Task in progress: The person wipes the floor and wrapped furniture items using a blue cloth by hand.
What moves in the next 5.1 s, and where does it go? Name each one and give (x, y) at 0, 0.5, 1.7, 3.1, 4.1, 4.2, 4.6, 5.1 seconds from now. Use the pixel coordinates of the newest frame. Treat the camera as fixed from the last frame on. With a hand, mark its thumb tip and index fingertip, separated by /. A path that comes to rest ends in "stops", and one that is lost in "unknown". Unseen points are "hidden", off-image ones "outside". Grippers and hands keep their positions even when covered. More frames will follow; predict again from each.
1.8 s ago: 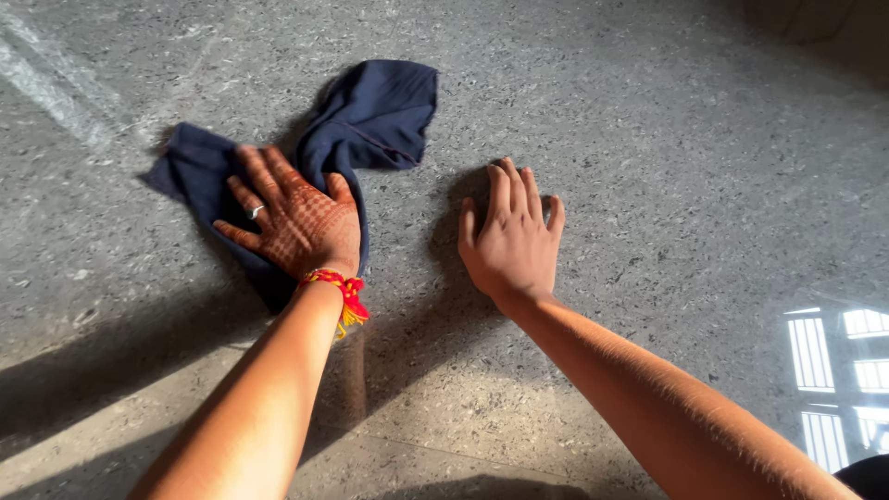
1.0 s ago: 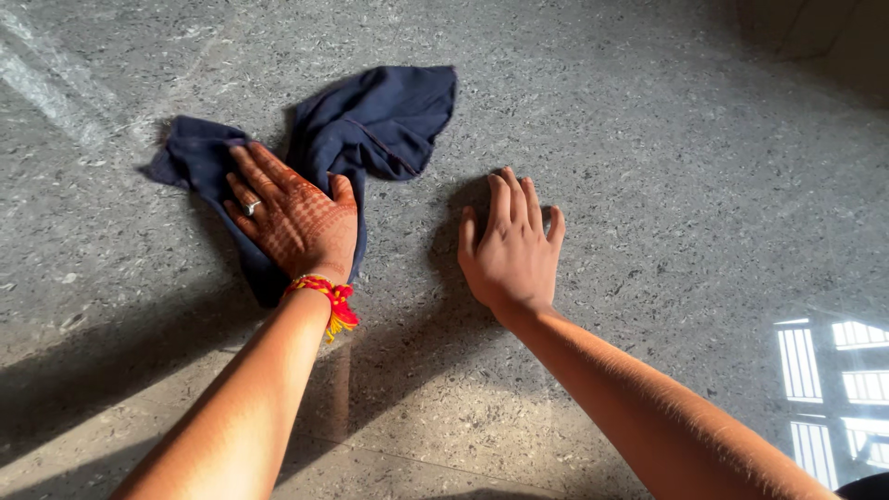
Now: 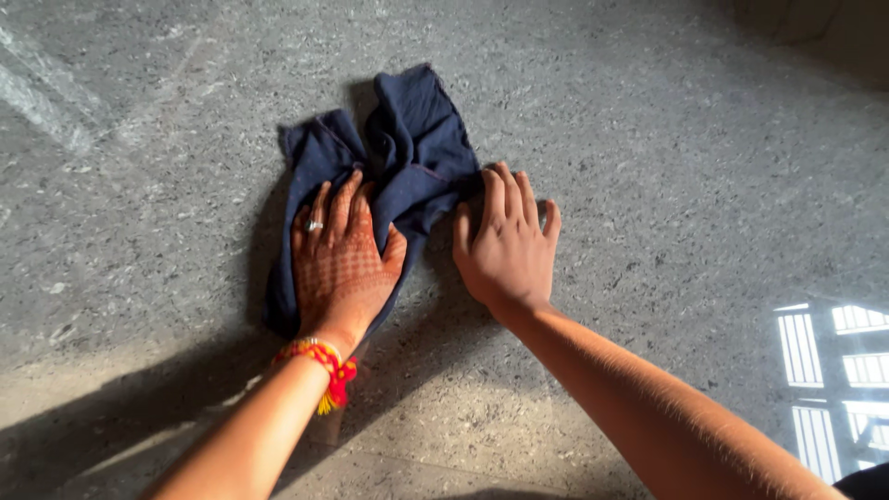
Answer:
navy blue cloth: (382, 181) (391, 188) (395, 184) (393, 142) (396, 169) (400, 163) (407, 139) (266, 175)
left hand: (393, 225)/(361, 182) (407, 262)/(393, 214) (420, 244)/(383, 190) (404, 192)/(380, 156) (430, 223)/(378, 173) (432, 213)/(385, 161) (436, 192)/(398, 135) (266, 192)/(197, 180)

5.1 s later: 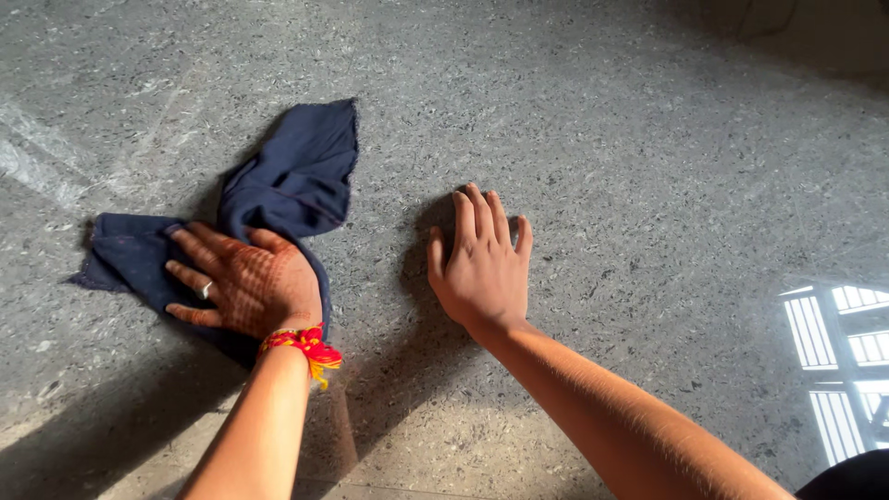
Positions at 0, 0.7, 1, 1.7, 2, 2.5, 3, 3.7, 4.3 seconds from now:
navy blue cloth: (250, 211) (307, 204) (250, 206) (369, 252) (369, 252) (367, 236) (369, 250) (282, 329) (434, 190)
left hand: (251, 227)/(185, 221) (310, 226)/(278, 205) (276, 229)/(225, 221) (314, 248)/(313, 207) (191, 318)/(135, 288) (175, 308)/(86, 301) (175, 314)/(95, 300) (180, 313)/(97, 300) (184, 310)/(101, 297)
right hand: (438, 233)/(464, 193) (440, 231)/(466, 190) (440, 232)/(466, 190) (441, 242)/(458, 188) (442, 243)/(452, 194) (272, 278)/(322, 214) (372, 358)/(342, 304) (331, 459)/(273, 401) (385, 247)/(420, 205)

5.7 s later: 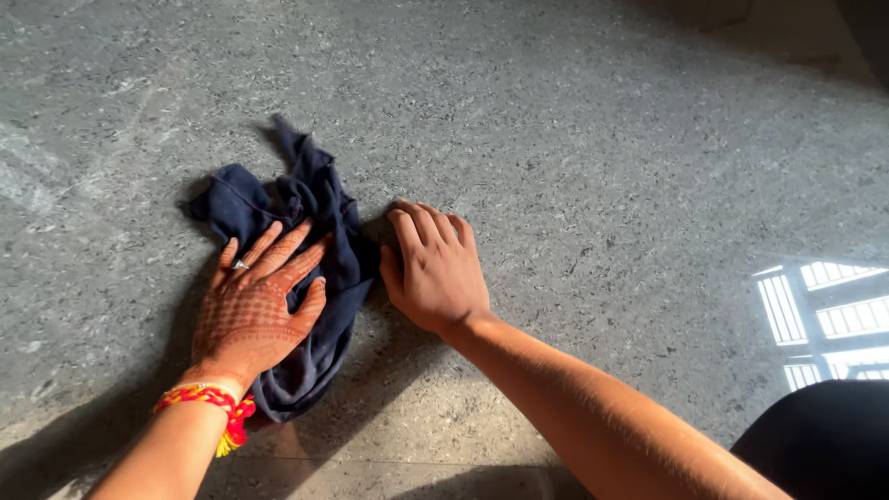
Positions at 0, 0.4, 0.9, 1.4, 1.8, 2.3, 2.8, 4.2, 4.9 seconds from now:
navy blue cloth: (306, 243) (259, 215) (314, 219) (341, 241) (238, 235) (350, 226) (256, 197) (315, 188) (324, 177)
left hand: (319, 281)/(319, 238) (267, 239)/(235, 203) (299, 238)/(290, 201) (346, 284)/(347, 244) (249, 254)/(184, 239) (349, 258)/(344, 222) (311, 235)/(279, 201) (319, 221)/(279, 188) (361, 228)/(330, 184)

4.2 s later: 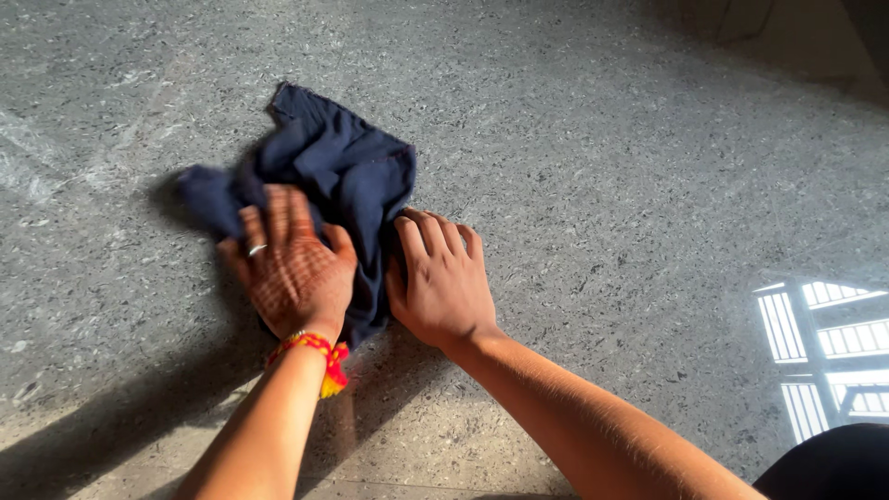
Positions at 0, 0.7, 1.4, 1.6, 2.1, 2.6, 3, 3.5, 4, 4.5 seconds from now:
navy blue cloth: (322, 192) (332, 180) (276, 154) (388, 172) (271, 162) (311, 184) (349, 209) (278, 237) (289, 315) (472, 155)
left hand: (325, 225)/(286, 191) (367, 233)/(337, 188) (314, 197)/(286, 176) (381, 210)/(386, 181) (321, 191)/(291, 163) (319, 219)/(278, 197) (326, 217)/(334, 191) (138, 314)/(58, 291) (125, 308)/(64, 289) (133, 306)/(70, 281)
right hand: (392, 263)/(399, 217) (391, 261)/(399, 215) (390, 261)/(403, 216) (392, 265)/(404, 216) (392, 261)/(402, 214) (405, 263)/(402, 213) (403, 282)/(398, 218) (281, 236)/(309, 180) (344, 307)/(318, 290) (437, 158)/(488, 143)

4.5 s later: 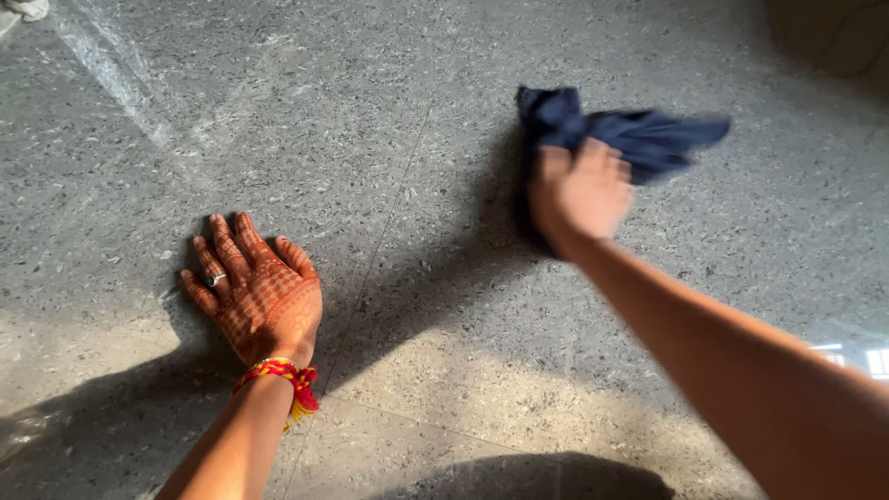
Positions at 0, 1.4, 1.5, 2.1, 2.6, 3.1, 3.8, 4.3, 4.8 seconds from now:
navy blue cloth: (583, 146) (326, 255) (332, 251) (498, 160) (345, 214) (312, 216) (430, 215) (400, 193) (357, 181)
left hand: (280, 242)/(234, 213) (281, 251)/(239, 218) (280, 250)/(238, 227) (286, 240)/(241, 213) (372, 271)/(367, 223) (359, 274)/(352, 221) (448, 280)/(459, 225) (448, 239)/(441, 188) (392, 200)/(363, 174)
right hand: (551, 145)/(600, 136) (338, 366)/(330, 279) (388, 334)/(366, 276) (452, 206)/(483, 171) (468, 221)/(480, 173) (487, 226)/(502, 189) (486, 230)/(504, 195) (493, 232)/(505, 196) (496, 231)/(505, 196)

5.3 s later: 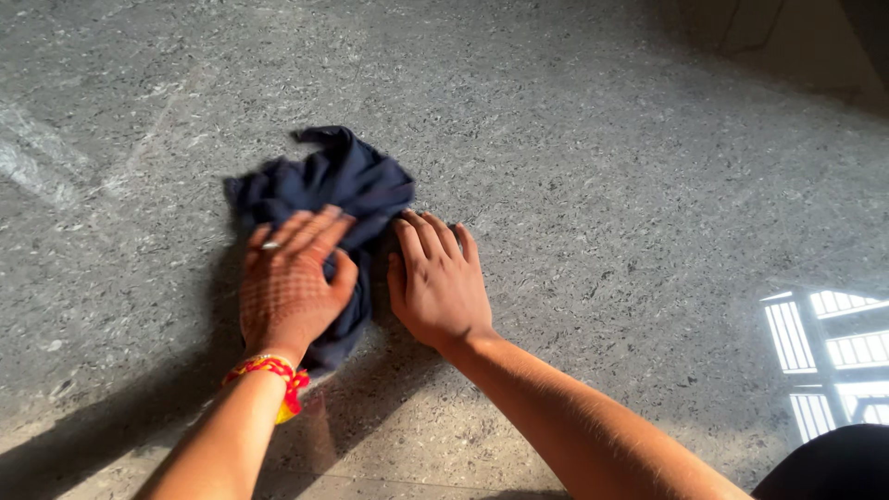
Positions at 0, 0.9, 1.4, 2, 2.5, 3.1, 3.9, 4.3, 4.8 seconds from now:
navy blue cloth: (322, 211) (280, 203) (349, 231) (203, 234) (329, 198) (333, 183) (308, 231) (290, 219) (321, 237)
left hand: (344, 254)/(344, 220) (332, 228)/(288, 189) (381, 319)/(381, 257) (260, 234)/(204, 220) (361, 252)/(359, 210) (386, 251)/(390, 202) (380, 289)/(358, 244) (300, 269)/(301, 224) (373, 307)/(360, 260)

